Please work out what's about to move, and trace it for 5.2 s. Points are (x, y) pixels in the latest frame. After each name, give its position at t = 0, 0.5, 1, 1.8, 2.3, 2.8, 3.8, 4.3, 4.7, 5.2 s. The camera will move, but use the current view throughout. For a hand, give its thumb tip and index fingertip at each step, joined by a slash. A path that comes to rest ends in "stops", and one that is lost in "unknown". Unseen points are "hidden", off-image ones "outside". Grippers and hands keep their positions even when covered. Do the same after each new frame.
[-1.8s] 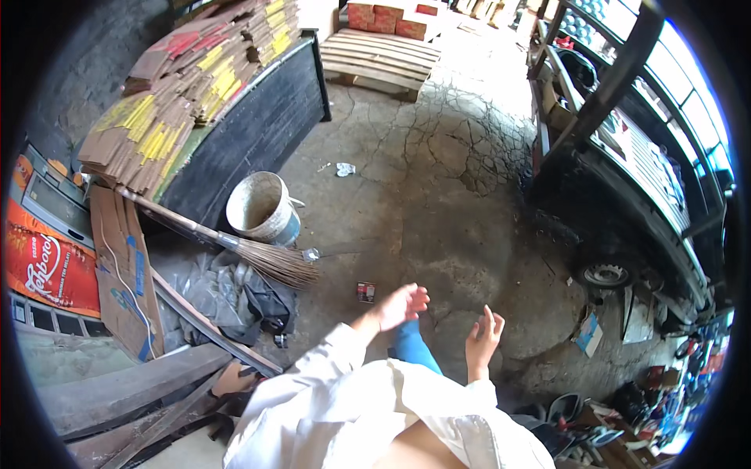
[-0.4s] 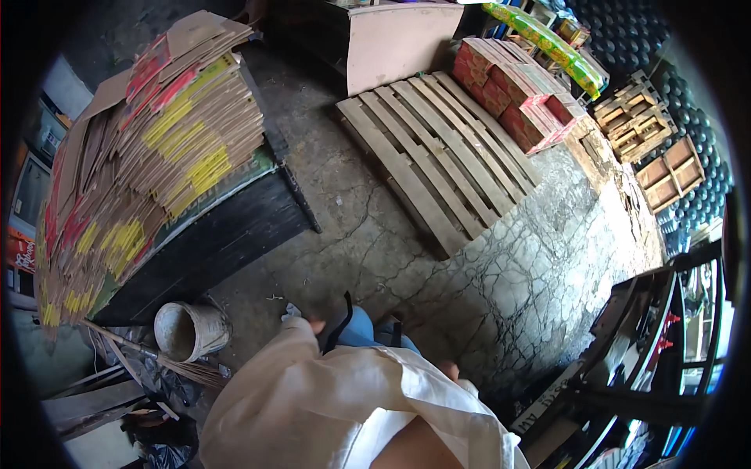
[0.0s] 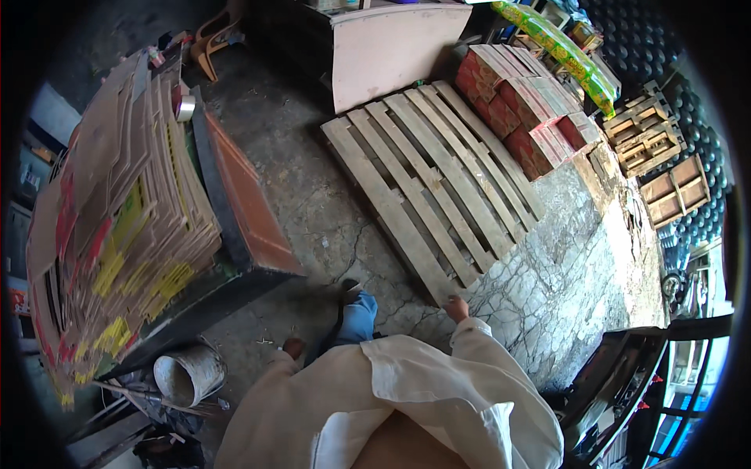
left hand: (308, 334)/(307, 334) (404, 191)/(402, 186) (345, 98)/(338, 104) (280, 29)/(274, 33) (254, 15)/(251, 19) (236, 4)/(232, 5) (202, 4)/(197, 5) (186, 13)/(181, 15) (157, 36)/(151, 41) (147, 40)/(141, 45)
right hand: (447, 303)/(452, 295) (365, 212)/(368, 211) (316, 122)/(316, 128) (265, 44)/(265, 51) (246, 30)/(245, 36) (234, 22)/(233, 28) (198, 14)/(196, 19) (183, 27)/(183, 31) (161, 53)/(161, 56) (142, 62)/(141, 64)

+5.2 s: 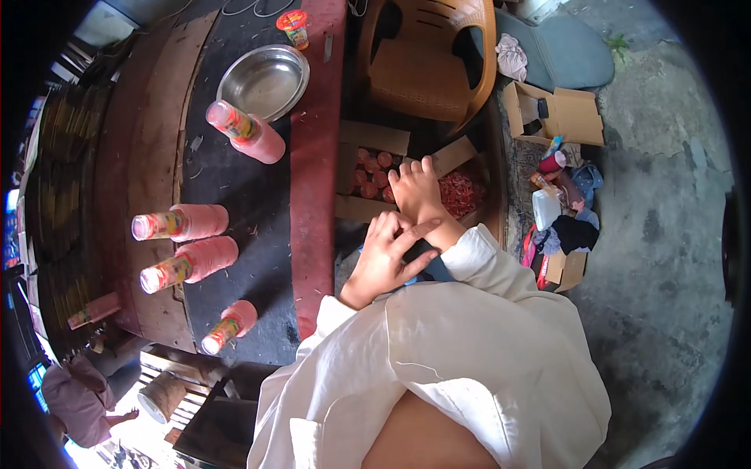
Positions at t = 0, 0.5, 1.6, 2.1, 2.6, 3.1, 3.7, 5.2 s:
plastic drink cup with red lid: (293, 28) (293, 28) (293, 28) (293, 28) (293, 28) (293, 28) (293, 28) (449, 133)
small metal knife blade: (327, 48) (327, 48) (327, 48) (327, 48) (327, 48) (327, 48) (327, 48) (310, 57)
left hand: (429, 253)/(427, 219) (390, 237)/(370, 205) (398, 90)/(393, 101) (350, 93)/(322, 116) (405, 138)/(410, 164) (404, 147)/(408, 161) (362, 50)/(361, 56) (437, 129)/(468, 152)
right hand: (392, 186)/(398, 173) (524, 207)/(539, 179) (404, 36)/(398, 31) (377, 56)/(363, 59) (367, 42)/(355, 46) (359, 58)/(348, 58) (370, 73)/(363, 75) (319, 49)/(312, 50)

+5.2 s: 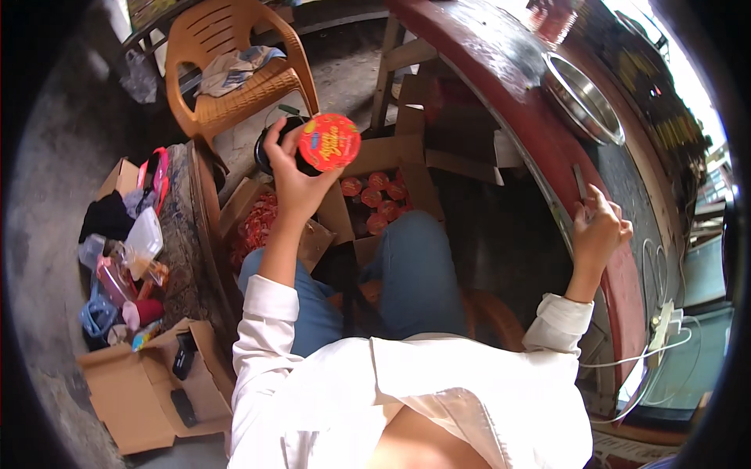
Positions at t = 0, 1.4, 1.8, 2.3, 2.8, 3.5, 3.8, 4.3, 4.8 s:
plastic drink cup with red lid: (327, 143) (280, 162) (268, 152) (286, 152) (292, 151) (301, 157) (303, 156) (307, 159) (314, 164)
small metal knife blade: (581, 185) (395, 93) (347, 111) (287, 139) (296, 142) (304, 148) (305, 148) (310, 154) (317, 161)
left hand: (346, 161)/(285, 120) (300, 177)/(282, 150) (287, 159)/(261, 140) (296, 159)/(277, 141) (306, 157)/(289, 137) (314, 162)/(297, 142) (314, 162)/(298, 142) (316, 164)/(302, 143) (320, 169)/(309, 147)
right hand: (583, 206)/(590, 185) (426, 111)/(428, 100) (312, 124)/(311, 108) (307, 150)/(294, 140) (313, 155)/(301, 143) (313, 160)/(306, 151) (316, 159)/(308, 153) (322, 160)/(315, 156) (327, 166)/(321, 161)

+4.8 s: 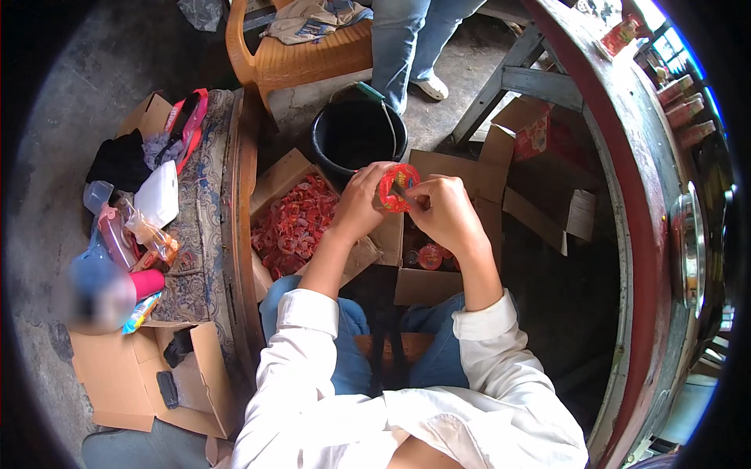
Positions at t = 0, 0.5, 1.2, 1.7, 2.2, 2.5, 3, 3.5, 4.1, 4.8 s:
plastic drink cup with red lid: (397, 188) (359, 169) (353, 154) (356, 166) (349, 162) (349, 168) (351, 167) (354, 165) (365, 158) (354, 204)
small metal knife blade: (405, 191) (406, 200) (451, 198) (453, 195) (448, 193) (447, 194) (445, 192) (444, 192) (456, 186) (417, 193)
left hand: (403, 198)/(398, 166) (374, 180)/(356, 152) (345, 156)/(348, 146) (346, 170)/(348, 162) (342, 181)/(338, 167) (347, 170)/(344, 155) (345, 179)/(340, 163) (352, 176)/(345, 166) (357, 167)/(344, 158) (362, 233)/(327, 197)
right hand: (415, 203)/(409, 193) (423, 215)/(413, 200) (461, 209)/(456, 196) (462, 207)/(457, 194) (458, 206)/(453, 192) (458, 204)/(453, 192) (455, 204)/(450, 190) (454, 201)/(449, 190) (461, 196)/(458, 169) (432, 215)/(430, 198)

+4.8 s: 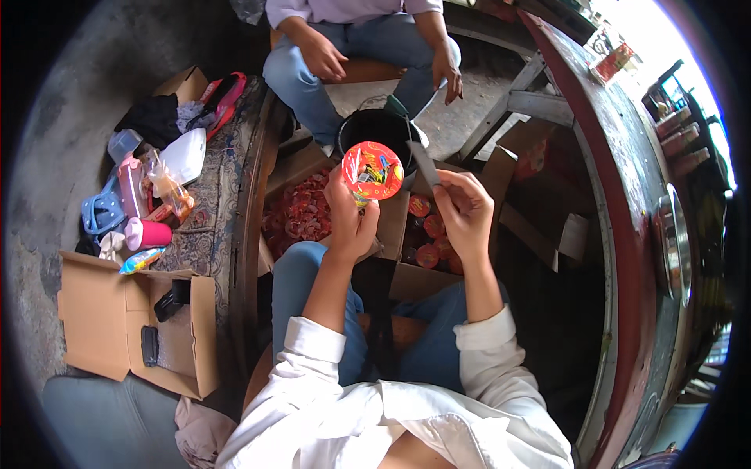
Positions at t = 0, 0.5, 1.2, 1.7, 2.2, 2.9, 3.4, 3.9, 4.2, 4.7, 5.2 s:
plastic drink cup with red lid: (372, 172) (375, 173) (378, 171) (378, 172) (379, 171) (380, 178) (395, 188) (391, 190) (392, 191) (394, 198) (397, 204)
small metal knife blade: (426, 166) (393, 167) (396, 169) (397, 168) (413, 167) (408, 153) (410, 166) (407, 172) (408, 170) (414, 169) (415, 168)
left hand: (376, 198)/(351, 163) (386, 195)/(359, 153) (389, 193)/(366, 155) (389, 191)/(372, 160) (392, 189)/(378, 160) (382, 197)/(371, 162) (393, 207)/(388, 171) (399, 202)/(385, 173) (403, 207)/(390, 179) (403, 220)/(399, 189) (403, 225)/(405, 201)
right hand: (436, 187)/(436, 171) (422, 183)/(417, 168) (422, 184)/(403, 149) (420, 184)/(403, 145) (427, 173)/(425, 137) (407, 175)/(411, 167) (413, 184)/(419, 181) (411, 186)/(414, 186) (414, 185)/(419, 185) (422, 183)/(426, 182) (424, 183)/(427, 183)

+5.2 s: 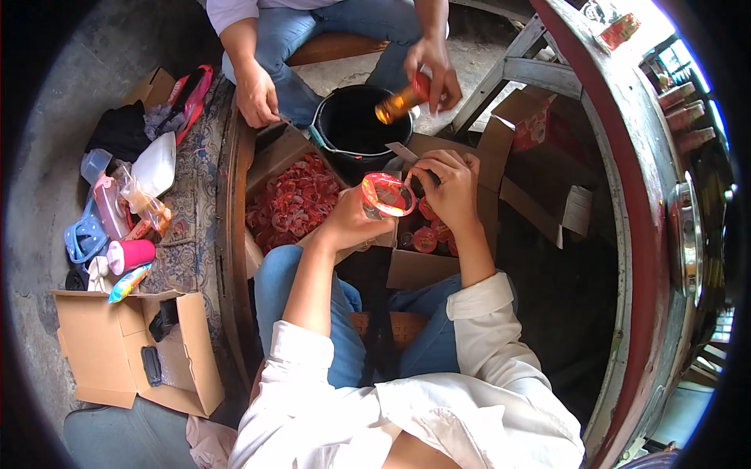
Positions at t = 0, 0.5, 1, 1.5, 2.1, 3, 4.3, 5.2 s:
plastic drink cup with red lid: (386, 197) (372, 180) (368, 176) (364, 176) (372, 183) (385, 179) (389, 194) (228, 175)
small metal knife blade: (404, 154) (424, 141) (394, 171) (394, 174) (399, 176) (426, 149) (417, 151) hidden
left hand: (394, 221)/(395, 191) (387, 203)/(357, 160) (383, 198)/(354, 158) (380, 198)/(352, 158) (385, 207)/(362, 168) (391, 207)/(377, 162) (401, 224)/(394, 178) (254, 170)/(219, 169)
right hand: (415, 170)/(419, 170) (429, 164)/(426, 158) (419, 176)/(411, 171) (417, 183)/(410, 175) (415, 192)/(405, 178) (429, 171)/(423, 164) (418, 171)/(420, 169) (317, 170)/(319, 168)

